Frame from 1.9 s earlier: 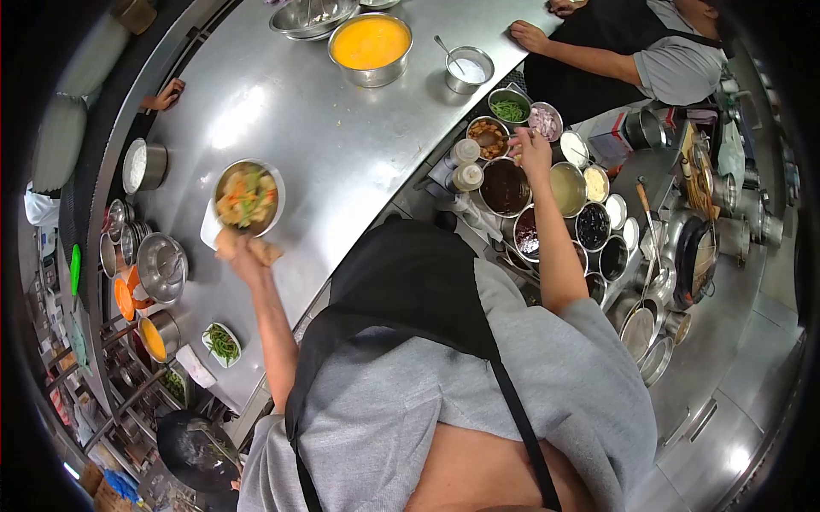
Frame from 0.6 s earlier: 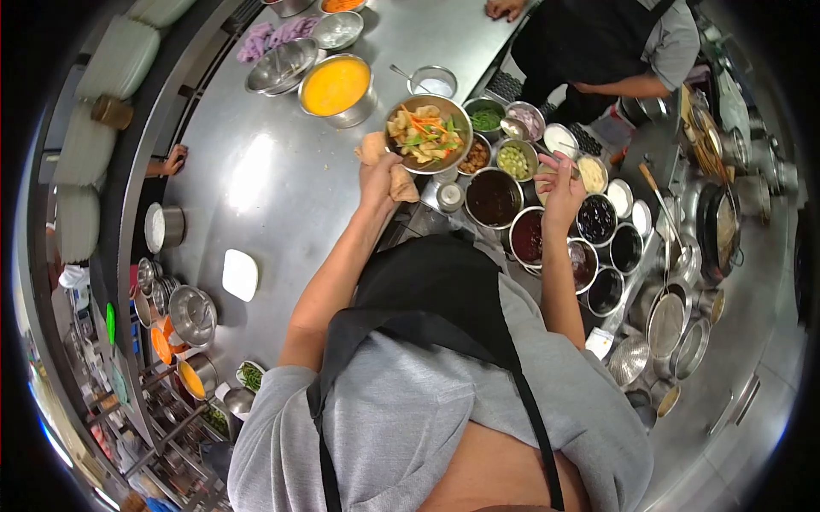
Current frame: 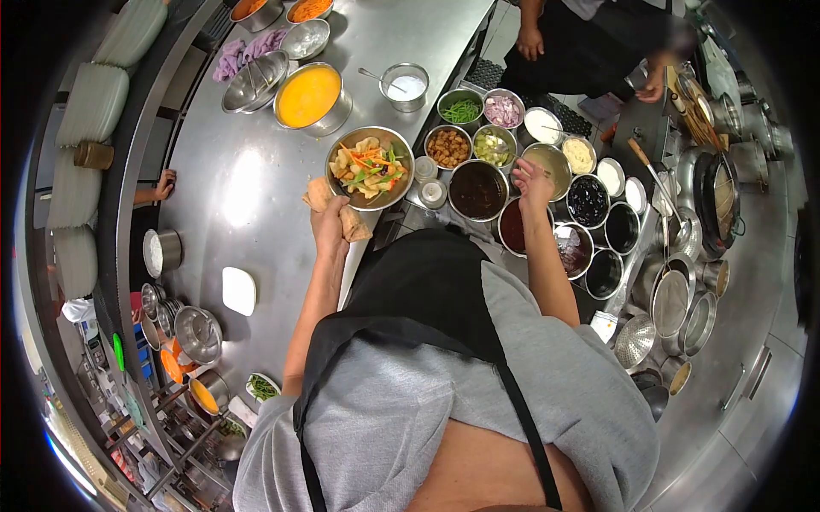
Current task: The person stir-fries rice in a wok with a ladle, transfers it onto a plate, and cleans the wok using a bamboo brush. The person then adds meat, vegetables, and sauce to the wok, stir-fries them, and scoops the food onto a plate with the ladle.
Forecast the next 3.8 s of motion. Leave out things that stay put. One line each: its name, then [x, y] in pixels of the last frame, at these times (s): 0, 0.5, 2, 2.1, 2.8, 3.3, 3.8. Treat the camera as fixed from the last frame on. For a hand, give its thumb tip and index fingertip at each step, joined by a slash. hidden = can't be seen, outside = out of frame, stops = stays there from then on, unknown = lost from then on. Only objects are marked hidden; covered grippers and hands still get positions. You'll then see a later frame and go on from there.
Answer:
steel mixing bowl: [370, 168] [413, 138] [644, 427] [646, 440] [641, 427] [611, 341] [312, 265]
folded beige cloth: [336, 210] [368, 175] [649, 407] [662, 423] [648, 424] [581, 336] [317, 301]
long steel ladle with wooden grip: hidden hidden [610, 458] [606, 462] [604, 470] [624, 405] [585, 328]
meat and vegetable pieces: [368, 168] [411, 134] [639, 396] [641, 413] [618, 426] stops
left hand: [345, 197]/[337, 187] [379, 165]/[368, 151] [646, 419]/[659, 405] [650, 430]/[665, 421] [647, 420]/[654, 425] [589, 344]/[592, 330] [310, 285]/[319, 291]
right hand: [538, 164]/[528, 160] [544, 147]/[533, 139] [589, 464]/[590, 459] [585, 464]/[588, 461] [582, 468]/[583, 466] [597, 446]/[598, 433] [571, 382]/[569, 376]

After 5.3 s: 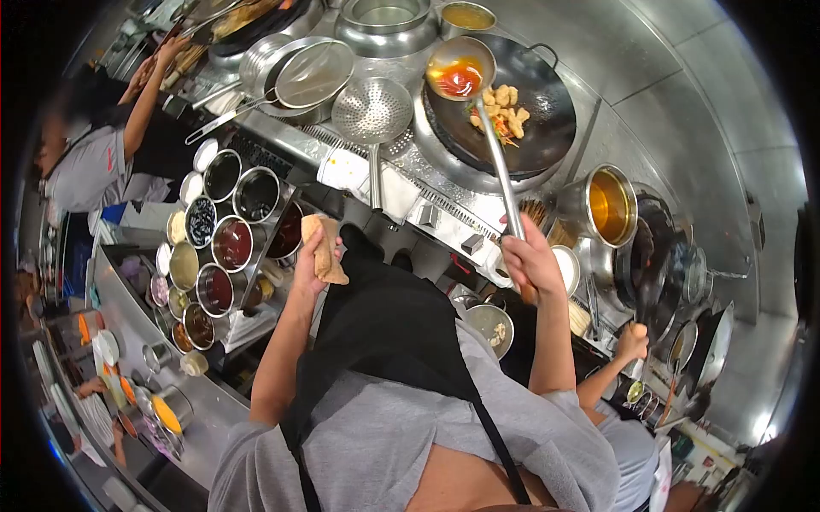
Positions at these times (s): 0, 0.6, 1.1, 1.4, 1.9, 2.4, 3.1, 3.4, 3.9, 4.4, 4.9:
folded beige cloth: [323, 248] [330, 239] [360, 222] [431, 161] [461, 160] [421, 195] [449, 157] [422, 162] [413, 162] [455, 155] [409, 191]
long steel ladle with wooden grip: [493, 154] [494, 156] [494, 156] [494, 156] [511, 201] [534, 186] [567, 153] [521, 159] [501, 158] [506, 191] [530, 190]
black wok: [500, 108] [500, 108] [500, 108] [500, 108] [497, 107] [483, 120] [497, 99] [497, 95] [497, 95] [494, 100] [483, 119]
meat and vegetable pieces: [501, 114] [501, 114] [501, 114] [501, 114] [498, 115] [511, 78] [501, 100] [487, 99] [489, 113] [494, 108] [516, 80]
left hand: [320, 229]/[330, 225] [335, 222]/[340, 220] [371, 197]/[378, 205] [431, 129]/[444, 148] [473, 149]/[479, 152] [439, 179]/[429, 180] [462, 148]/[460, 151] [430, 132]/[442, 153] [422, 136]/[431, 150] [467, 144]/[474, 149] [427, 176]/[417, 178]
right hand: [507, 237]/[503, 220] [477, 238]/[466, 237] [459, 275]/[457, 279] [483, 214]/[466, 222] [530, 297]/[537, 285] [547, 293]/[555, 280] [543, 215]/[543, 211] [503, 210]/[501, 214] [513, 231]/[520, 218] [520, 269]/[529, 262] [544, 279]/[555, 263]

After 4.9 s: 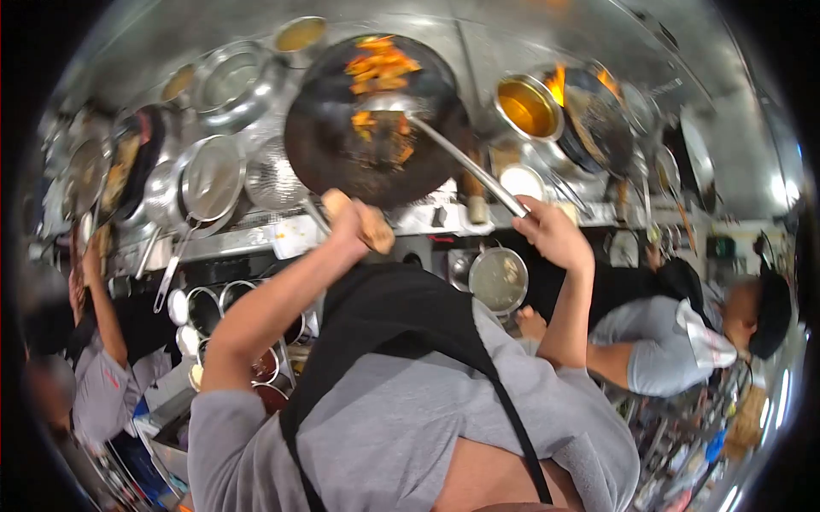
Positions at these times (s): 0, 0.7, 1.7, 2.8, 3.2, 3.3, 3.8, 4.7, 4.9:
folded beige cloth: [360, 221] [360, 161] [363, 162] [357, 184] [362, 165] [363, 177] [353, 216] stops
long steel ladle with wooden grip: [455, 154] [464, 98] [434, 145] [432, 126] [467, 130] [469, 134] [414, 179] [409, 177] [412, 172]
black wok: [377, 122] [376, 92] [373, 92] [379, 97] [372, 98] [373, 105] [368, 120] [366, 117] [360, 124]
meat and vegetable pieces: [381, 69] [373, 92] [367, 119] [381, 70] [374, 103] [373, 103] [368, 129] [369, 121] [361, 131]
left hand: [365, 198]/[359, 207] [367, 147]/[368, 151] [346, 140]/[363, 146] [367, 175]/[371, 178] [365, 148]/[371, 152] [366, 162]/[370, 164] [356, 199]/[358, 201] [354, 198]/[355, 200] [350, 203]/[349, 205]
right hand: [515, 221]/[515, 201] [479, 159]/[478, 161] [493, 210]/[494, 206] [483, 186]/[485, 180] [485, 193]/[480, 193] [488, 188]/[481, 190] [449, 206]/[421, 209] [428, 229]/[415, 237] [439, 218]/[433, 216]

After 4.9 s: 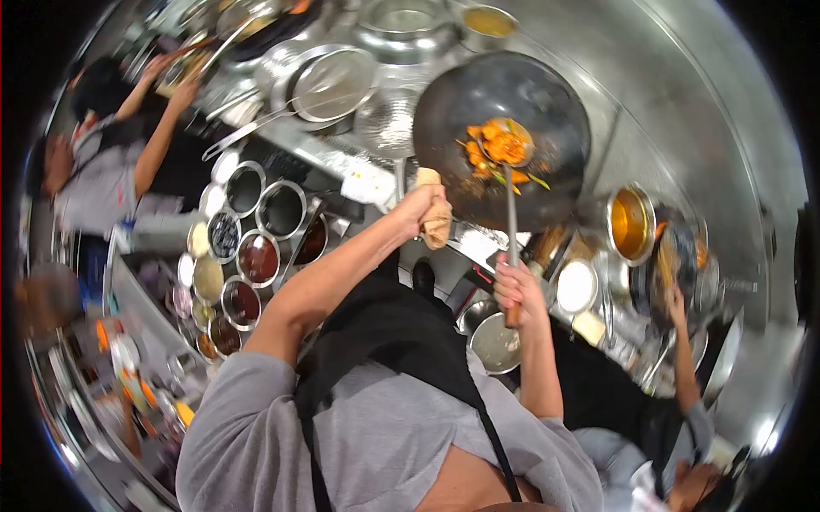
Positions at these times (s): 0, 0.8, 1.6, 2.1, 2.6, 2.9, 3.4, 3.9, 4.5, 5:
folded beige cloth: [433, 209] [331, 452] [399, 448] [372, 433] [339, 445] [351, 434] [377, 426] [363, 446] [341, 448] [368, 433]
long steel ladle with wooden grip: [511, 211] [253, 377] [256, 427] [240, 434] [298, 462] [301, 463] [254, 432] [242, 443] [309, 468] [261, 455]
black wok: [501, 141] [250, 405] [343, 468] [329, 465] [305, 480] [305, 463] [332, 461] [327, 478] [305, 477] [323, 462]
meat and vegetable pieces: [500, 148] [208, 441] [265, 481] stops
left hand: [443, 197]/[441, 199] [321, 450]/[321, 441] [392, 452]/[391, 449] [368, 441]/[367, 437] [331, 449]/[334, 453] [343, 442]/[344, 440] [370, 433]/[369, 432] [356, 453]/[358, 452] [333, 453]/[335, 454] [361, 440]/[360, 438]
right hand: [507, 266]/[503, 261] [330, 384]/[320, 375] [263, 398]/[254, 403] [243, 402]/[240, 403] [291, 436]/[302, 434] [272, 433]/[292, 440] [251, 394]/[244, 399] [240, 407]/[239, 407] [290, 439]/[308, 446] [243, 427]/[259, 431]

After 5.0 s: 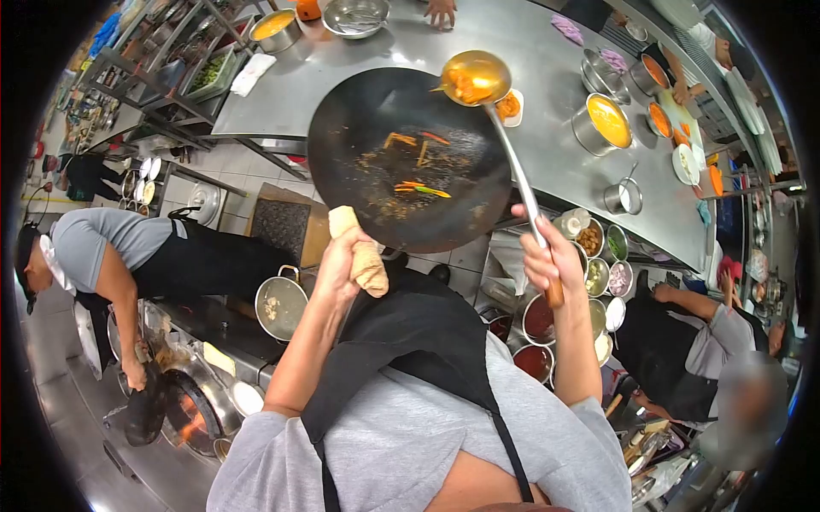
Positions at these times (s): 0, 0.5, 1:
folded beige cloth: [359, 251] [353, 227] [376, 202]
long steel ladle with wooden grip: [511, 160] [528, 136] [460, 200]
black wok: [410, 160] [393, 143] [396, 107]
left hand: [365, 234]/[367, 231] [357, 210]/[358, 208] [382, 187]/[373, 179]
right hand: [541, 219]/[516, 211] [536, 199]/[547, 186] [478, 261]/[469, 255]

